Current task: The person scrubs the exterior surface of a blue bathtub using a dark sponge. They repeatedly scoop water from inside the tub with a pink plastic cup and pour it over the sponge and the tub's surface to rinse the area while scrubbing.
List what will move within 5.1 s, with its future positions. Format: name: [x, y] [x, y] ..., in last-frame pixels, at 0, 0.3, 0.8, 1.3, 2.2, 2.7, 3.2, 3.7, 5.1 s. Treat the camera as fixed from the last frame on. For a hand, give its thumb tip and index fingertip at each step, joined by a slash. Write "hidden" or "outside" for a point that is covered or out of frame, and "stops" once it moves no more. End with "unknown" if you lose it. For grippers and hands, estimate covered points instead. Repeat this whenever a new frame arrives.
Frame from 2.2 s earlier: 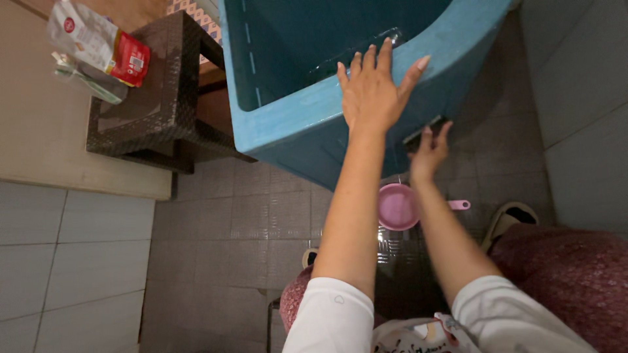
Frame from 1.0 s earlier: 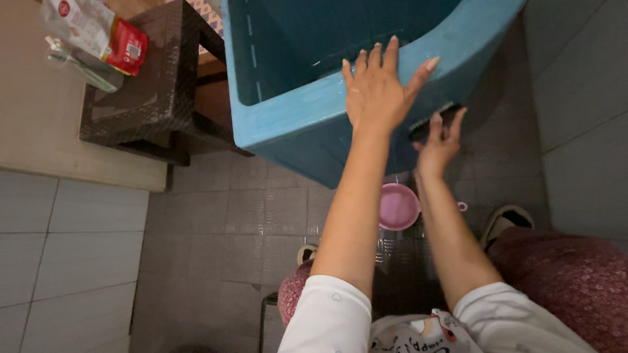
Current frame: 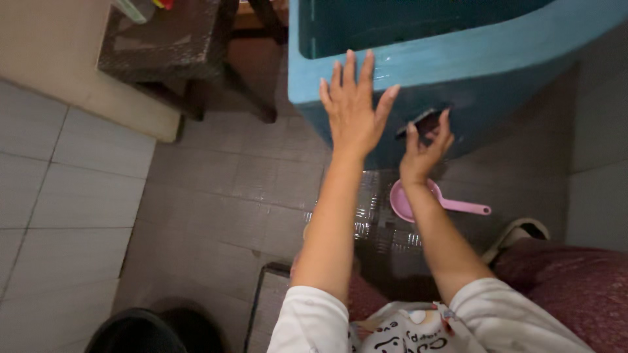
dark scrub brush: [421, 125] [424, 117] [427, 124] [387, 113] [390, 132] [402, 122] [396, 134] [367, 140] [340, 129]
left hand: [396, 88]/[368, 52] [393, 89]/[363, 52] [388, 95]/[359, 59] [305, 136]/[290, 125] [315, 137]/[307, 124] [316, 136]/[304, 124] [311, 139]/[305, 124] [304, 144]/[312, 127] [307, 149]/[324, 136]
right hand: [408, 128]/[446, 113] [411, 123]/[448, 109] [418, 125]/[457, 115] [382, 127]/[392, 106] [392, 143]/[381, 132] [408, 136]/[395, 121] [401, 145]/[387, 129] [371, 146]/[352, 143] [343, 138]/[332, 130]

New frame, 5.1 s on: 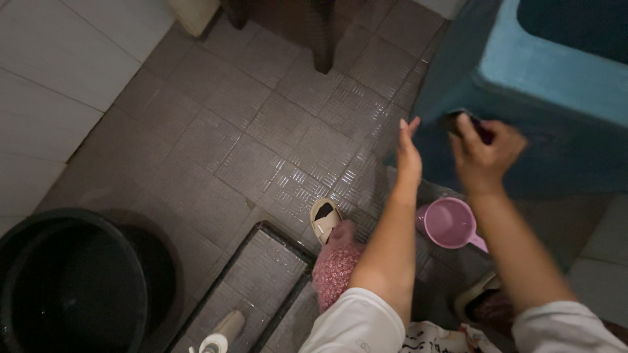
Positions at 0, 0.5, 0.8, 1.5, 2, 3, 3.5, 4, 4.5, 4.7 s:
dark scrub brush: [468, 126] [459, 132] [445, 128] [485, 167] [445, 225] [514, 148] [536, 126] [543, 63] outside outside
left hand: [401, 125]/[417, 119] [395, 124]/[411, 118] [396, 125]/[413, 117] [411, 143]/[409, 137] [434, 194]/[430, 195] [474, 155]/[475, 159] [432, 138]/[431, 134] [438, 84]/[419, 69] [519, 37]/[505, 18] [541, 40]/[510, 44]
right hand: [457, 136]/[464, 123] [455, 144]/[457, 124] [438, 137]/[436, 124] [476, 175]/[477, 158] [436, 224]/[431, 218] [541, 162]/[525, 141] [554, 143]/[548, 116] [521, 78]/[541, 46] outside outside

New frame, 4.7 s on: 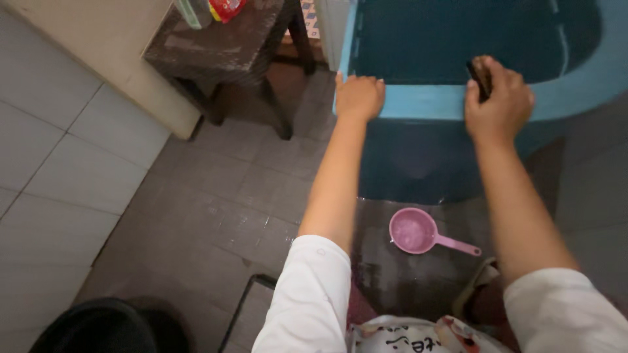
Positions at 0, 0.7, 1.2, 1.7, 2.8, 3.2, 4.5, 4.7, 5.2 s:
blue plastic tub: [466, 78] [454, 84] [447, 72] [439, 62] [439, 82] [441, 80] [412, 86] [424, 85] [450, 101]
dark scrub brush: [480, 77] [499, 79] [505, 66] [517, 56] [501, 101] [439, 141] [557, 98] [605, 86] hidden
left hand: [381, 81]/[374, 88] [395, 107]/[385, 116] [399, 113]/[389, 124] [412, 120]/[402, 123] [430, 119]/[419, 118] [398, 94]/[381, 112] [479, 109]/[451, 122] [517, 111]/[490, 116] [595, 111]/[575, 109]
right hand: [479, 88]/[489, 67] [493, 88]/[504, 71] [499, 75]/[508, 55] [510, 69]/[521, 50] [485, 106]/[508, 87] [428, 151]/[451, 128] [544, 120]/[562, 97] [588, 102]/[609, 80] outside

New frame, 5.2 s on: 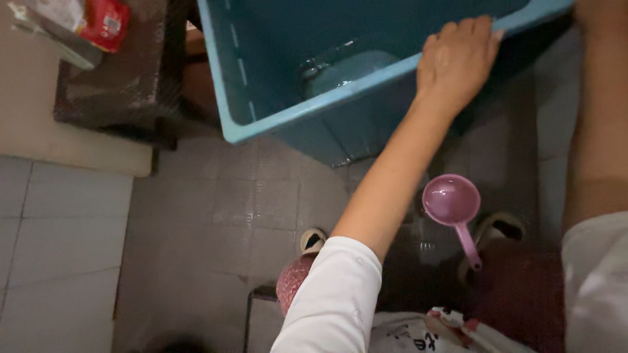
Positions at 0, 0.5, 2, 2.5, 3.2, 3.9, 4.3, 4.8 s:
blue plastic tub: [368, 54] [357, 73] stops
dark scrub brush: hidden hidden [374, 163] [364, 149] [350, 165] [352, 167] [350, 179] [399, 187]
pink plastic dipper cup: [450, 200] [450, 200] [426, 151] [434, 104] [383, 131] [364, 131] [388, 173] [410, 175]
left hand: [499, 34]/[480, 35] [456, 77]/[452, 67] [374, 147]/[367, 148] [365, 130]/[366, 130] [345, 147]/[343, 148] [338, 151]/[341, 153] [348, 168]/[351, 171] [391, 172]/[390, 176]

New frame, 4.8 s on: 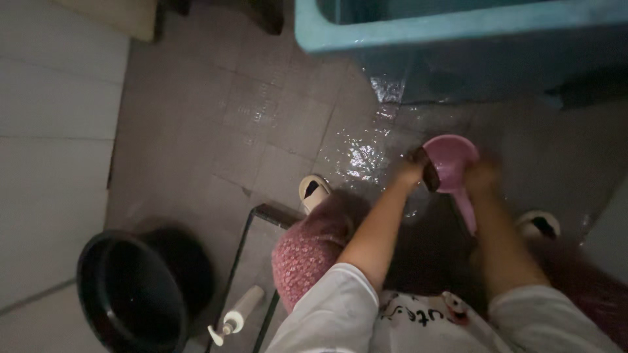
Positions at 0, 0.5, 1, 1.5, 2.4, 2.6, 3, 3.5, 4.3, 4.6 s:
dark scrub brush: [427, 169] [444, 155] [428, 160] [384, 36] [368, 22] outside [372, 30] [377, 52] [373, 30] [385, 35]
pink plastic dipper cup: [449, 164] [439, 143] stops
left hand: [426, 151]/[420, 152] [431, 142]/[428, 143] [416, 130]/[420, 126] [381, 50]/[393, 47] [360, 15]/[360, 22] outside [370, 22]/[367, 21] [378, 42]/[371, 44] [386, 44]/[390, 32] [359, 78]/[364, 77]
right hand: [462, 160]/[468, 148] [444, 164]/[450, 154] [430, 158]/[427, 154] [390, 56]/[390, 21] outside outside [333, 18]/[311, 7] [374, 54]/[364, 49] [378, 53]/[370, 26] [386, 60]/[381, 45]

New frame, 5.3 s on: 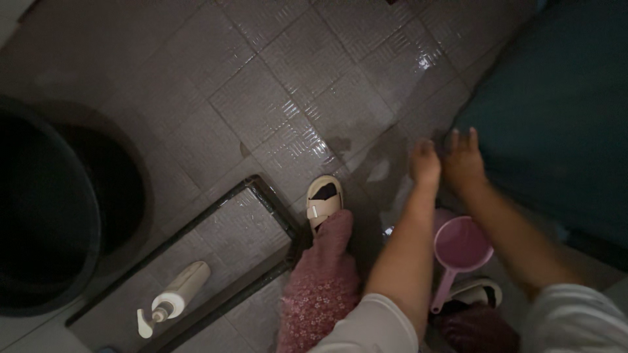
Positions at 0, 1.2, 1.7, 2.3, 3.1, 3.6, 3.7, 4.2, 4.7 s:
dark scrub brush: [455, 145] [471, 136] [504, 145] outside [589, 212] [624, 236] [606, 239] outside outside
left hand: [429, 141]/[424, 140] [442, 136]/[433, 133] [451, 140]/[444, 135] [523, 153]/[521, 140] [528, 170]/[516, 149] outside outside outside outside
right hand: [441, 157]/[449, 136] [458, 158]/[465, 132] [494, 152]/[498, 124] [624, 233]/[612, 215] [590, 232]/[581, 216] [579, 229]/outside [575, 230]/outside [593, 256]/outside outside

